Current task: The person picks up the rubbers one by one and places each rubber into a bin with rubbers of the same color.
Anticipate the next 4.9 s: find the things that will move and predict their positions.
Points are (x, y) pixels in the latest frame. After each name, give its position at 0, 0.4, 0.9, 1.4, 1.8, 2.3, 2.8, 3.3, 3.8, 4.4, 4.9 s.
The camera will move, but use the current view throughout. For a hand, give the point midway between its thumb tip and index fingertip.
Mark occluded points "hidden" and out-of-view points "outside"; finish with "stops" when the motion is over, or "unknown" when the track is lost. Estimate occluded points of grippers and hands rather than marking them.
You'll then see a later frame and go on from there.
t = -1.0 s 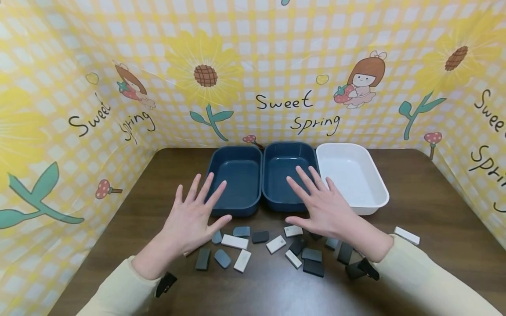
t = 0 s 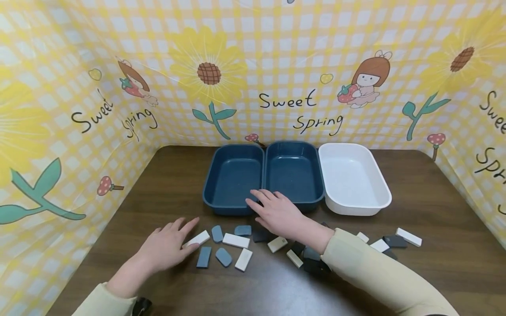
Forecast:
long white eraser: (198, 240) (202, 238) (203, 238) (195, 214) (212, 179) (236, 157) (237, 163) (238, 170) hidden hidden (230, 170)
left hand: (192, 230) (193, 237) (192, 239) (183, 216) (199, 179) (226, 156) (226, 159) (227, 169) (226, 168) (226, 164) (223, 158)

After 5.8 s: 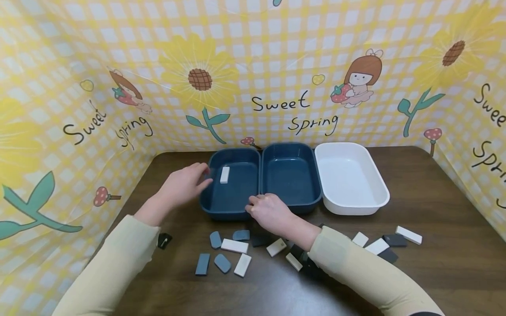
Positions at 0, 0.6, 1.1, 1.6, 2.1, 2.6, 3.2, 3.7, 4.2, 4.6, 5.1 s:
blue-gray rounded eraser: (215, 240) (215, 240) (215, 240) (216, 239) (215, 240) (200, 230) (193, 202) (230, 173) (266, 163) (279, 164) hidden
left hand: (203, 177) (199, 221) (211, 241) (212, 240) (210, 240) (195, 229) (190, 201) (226, 174) (260, 163) (272, 165) (266, 170)
right hand: (243, 209) (242, 208) (242, 208) (242, 208) (243, 208) (246, 206) (293, 196) (303, 203) stops

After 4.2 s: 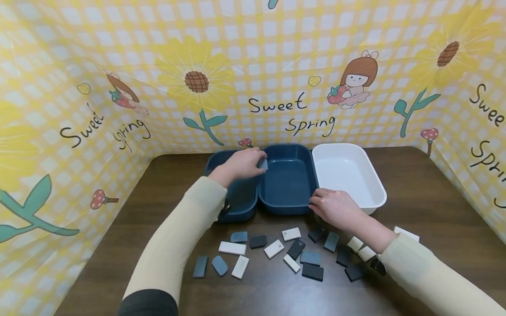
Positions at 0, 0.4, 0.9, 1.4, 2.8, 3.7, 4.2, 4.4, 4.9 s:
blue-gray rounded eraser: (263, 164) (277, 165) hidden hidden (269, 168) stops
left hand: (257, 165) (269, 166) (264, 171) (264, 172) (269, 162) (242, 183) (249, 225) (251, 237) (249, 245)

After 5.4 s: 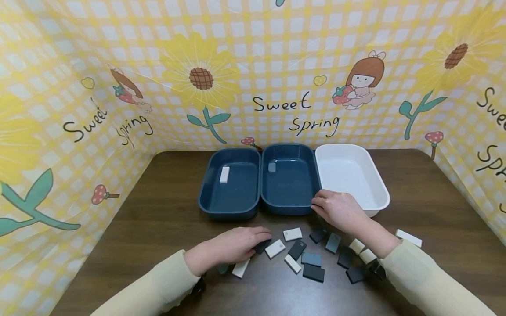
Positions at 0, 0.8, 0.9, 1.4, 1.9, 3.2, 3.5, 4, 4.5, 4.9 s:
black rounded eraser: (263, 245) (261, 242) (261, 240) (273, 221) (291, 195) (331, 177) hidden hidden hidden hidden
left hand: (255, 242) (255, 241) (255, 239) (268, 221) (286, 197) (323, 175) (321, 174) (321, 173) stops
right hand: (303, 205) (304, 202) (309, 198) (355, 181) (375, 188) (373, 192) stops

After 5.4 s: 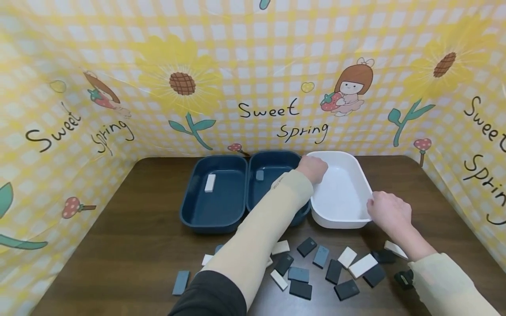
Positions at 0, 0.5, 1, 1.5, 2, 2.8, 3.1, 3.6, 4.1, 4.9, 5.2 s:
blue-gray rounded eraser: (219, 248) (219, 248) (219, 248) (219, 248) (219, 248) (219, 248) (230, 249) (233, 253) (230, 256) (235, 243) (243, 222)
left hand: (309, 173) (302, 165) (278, 163) (240, 171) (223, 207) (219, 248) (222, 246) (226, 247) (225, 252) (234, 240) (242, 221)
right hand: (361, 202) (361, 202) (362, 203) (361, 204) (360, 203) (361, 204) (361, 204) (361, 203) (361, 201) (347, 191) (321, 199)

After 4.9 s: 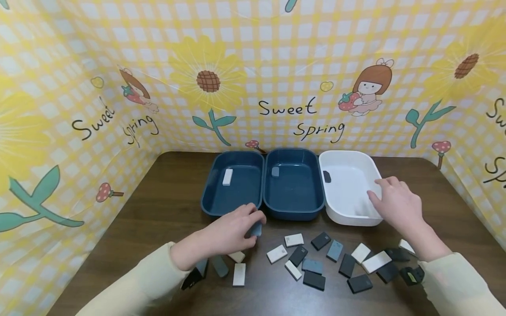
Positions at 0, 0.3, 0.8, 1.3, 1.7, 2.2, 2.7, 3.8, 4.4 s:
blue-gray rounded eraser: (255, 230) (263, 211) (276, 188) (281, 177) hidden hidden hidden hidden hidden
left hand: (252, 229) (260, 212) (273, 190) (277, 179) (283, 165) (289, 164) (287, 169) stops
right hand: (363, 188) (336, 195) (310, 208) stops

